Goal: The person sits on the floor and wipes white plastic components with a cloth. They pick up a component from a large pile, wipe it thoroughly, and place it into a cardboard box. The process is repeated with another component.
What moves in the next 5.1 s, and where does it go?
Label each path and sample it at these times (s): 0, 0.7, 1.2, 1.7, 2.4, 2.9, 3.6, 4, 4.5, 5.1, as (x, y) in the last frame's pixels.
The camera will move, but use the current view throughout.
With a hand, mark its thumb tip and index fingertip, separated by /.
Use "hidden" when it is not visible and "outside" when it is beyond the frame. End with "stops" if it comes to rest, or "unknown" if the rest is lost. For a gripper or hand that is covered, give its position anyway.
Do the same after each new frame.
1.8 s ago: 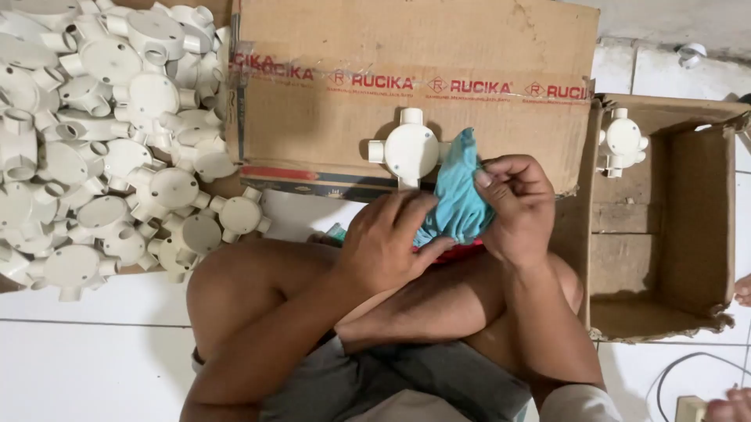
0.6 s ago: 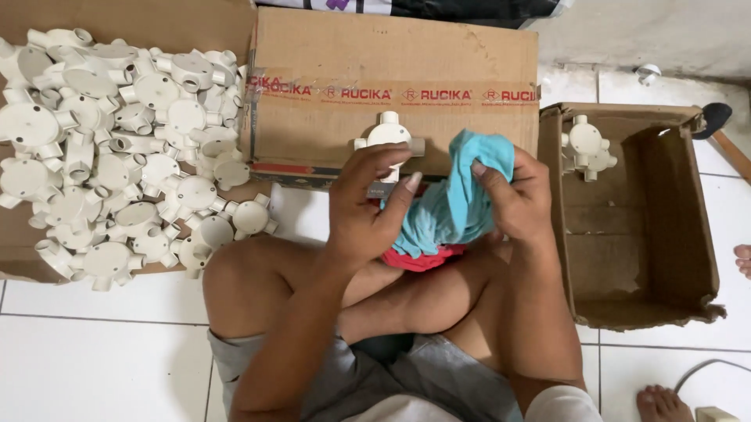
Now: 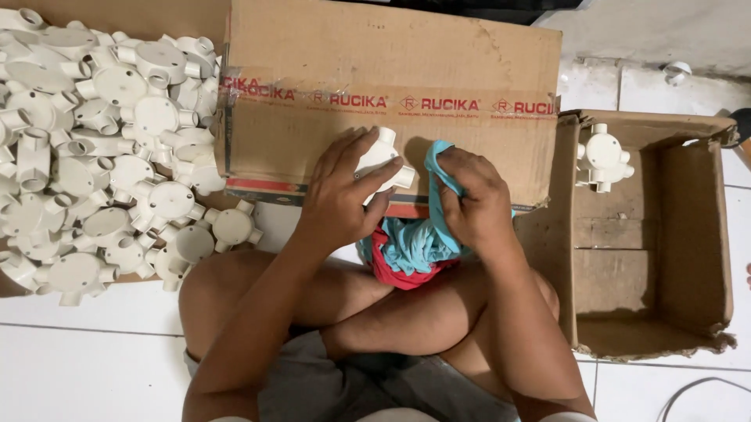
turquoise cloth: (428, 220) (403, 217) (395, 216) (396, 211) (409, 221) (410, 219) (426, 214) (424, 218) (419, 218) (407, 236)
white four-way plastic junction box: (375, 164) (374, 161) (377, 161) (380, 160) (382, 157) (385, 157) (391, 173) (391, 172) (383, 184) (385, 175)
left hand: (395, 185)/(403, 160) (377, 179)/(386, 157) (376, 180)/(385, 157) (380, 184)/(389, 160) (395, 194)/(386, 160) (390, 194)/(387, 163) (388, 210)/(391, 179) (394, 202)/(389, 179) (385, 219)/(376, 187) (394, 202)/(379, 165)
right hand: (443, 175)/(436, 162) (402, 182)/(395, 176) (402, 199)/(391, 190) (399, 192)/(394, 184) (424, 187)/(417, 180) (427, 184)/(420, 175) (461, 169)/(451, 159) (446, 172)/(441, 162) (415, 218)/(418, 168) (407, 194)/(407, 188)

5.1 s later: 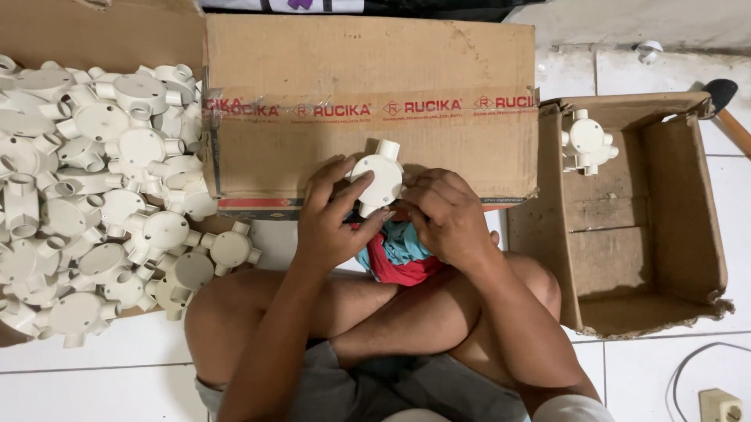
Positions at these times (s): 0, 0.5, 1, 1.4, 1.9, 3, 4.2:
right hand: (401, 198)/(400, 193) (428, 202)/(432, 179) (410, 213)/(404, 206) (413, 208)/(407, 211) (411, 209)/(405, 211) (404, 210)/(409, 207) (403, 209)/(408, 217)

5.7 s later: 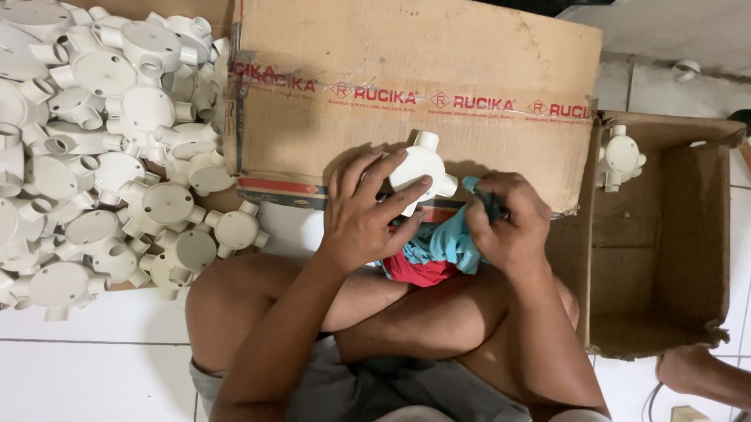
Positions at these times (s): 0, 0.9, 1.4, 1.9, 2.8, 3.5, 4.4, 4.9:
turquoise cloth: (448, 238) (440, 245) (436, 249) (445, 244) (444, 237) stops
white four-way plastic junction box: (417, 173) (410, 173) (410, 174) (410, 175) (414, 181) (405, 187) (544, 288) (564, 287)
left hand: (424, 209)/(433, 182) (427, 209)/(428, 182) (425, 207)/(428, 182) (423, 208)/(429, 181) (410, 218)/(426, 194) (416, 236)/(408, 189) (523, 350)/(532, 273) (523, 331)/(524, 272)
right hand: (474, 195)/(477, 186) (458, 188)/(453, 187) (457, 192)/(450, 188) (467, 184)/(466, 182) (466, 200)/(452, 190) (478, 192)/(464, 182) (556, 310)/(580, 284) (593, 313)/(621, 291)

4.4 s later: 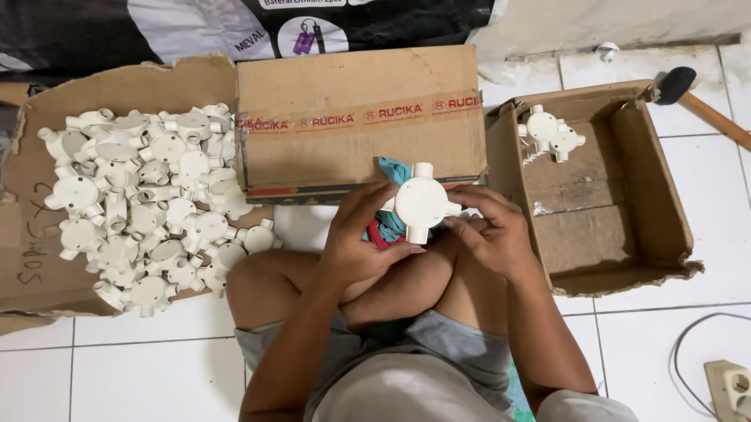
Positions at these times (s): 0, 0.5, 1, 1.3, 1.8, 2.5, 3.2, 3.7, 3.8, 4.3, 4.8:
white four-way plastic junction box: (420, 203) (424, 195) (379, 189) (372, 197) (367, 200) (451, 195) (629, 195) (626, 161) (623, 152) (599, 127) (578, 134)
left hand: (419, 248)/(393, 186) (419, 237)/(387, 186) (378, 232)/(332, 182) (373, 244)/(324, 192) (371, 246)/(320, 197) (450, 241)/(413, 185) (606, 232)/(612, 176) (611, 184)/(625, 137) (608, 173)/(613, 126) (582, 149)/(598, 118) (576, 160)/(590, 125)
right hand: (443, 222)/(447, 198) (452, 211)/(455, 189) (407, 207)/(406, 184) (401, 210)/(394, 189) (399, 211)/(390, 191) (482, 215)/(476, 197) (650, 218)/(662, 198) (635, 182)/(651, 160) (630, 175)/(645, 153) (597, 159)/(611, 139) (568, 168)/(582, 156)

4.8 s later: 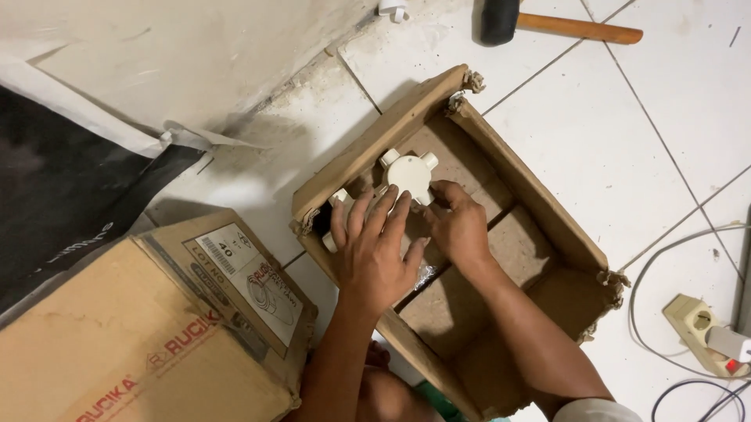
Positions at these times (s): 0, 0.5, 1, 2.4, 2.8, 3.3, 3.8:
left hand: (418, 241)/(407, 196) (415, 239)/(410, 195) (419, 247)/(412, 208) outside outside outside outside
right hand: (425, 207)/(433, 183) (417, 214)/(421, 186) (433, 218)/(418, 201) outside outside outside outside

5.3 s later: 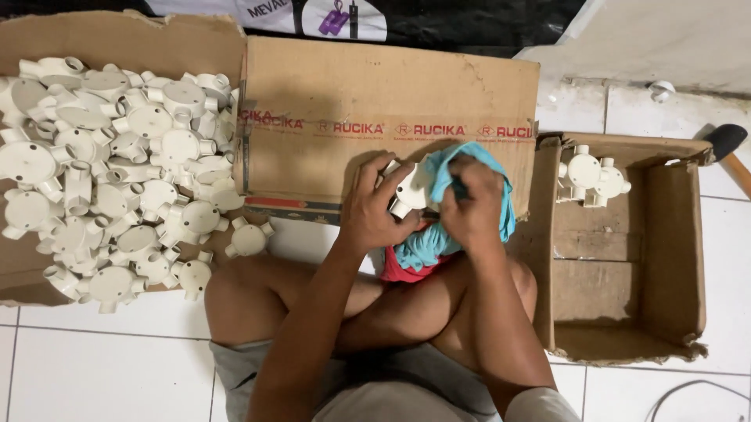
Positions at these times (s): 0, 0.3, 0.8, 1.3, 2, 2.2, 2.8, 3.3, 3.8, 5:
turquoise cloth: (452, 205) (446, 208) (438, 221) (437, 220) (430, 217) (422, 221) (433, 219) (424, 219) (426, 226) (404, 225)
left hand: (417, 206)/(411, 162) (401, 211)/(408, 162) (420, 215)/(422, 181) (428, 235)/(425, 192) (430, 234)/(420, 193) (416, 215)/(417, 185) (418, 212)/(423, 186) (415, 211)/(413, 178) (414, 212)/(416, 191) (418, 204)/(411, 172)
right hand: (447, 184)/(449, 170) (421, 201)/(429, 212) (442, 179)/(437, 163) (429, 214)/(422, 213) (431, 210)/(422, 208) (418, 227)/(410, 227) (431, 194)/(428, 176) (426, 198)/(421, 189) (435, 197)/(430, 192) (417, 205)/(405, 196)

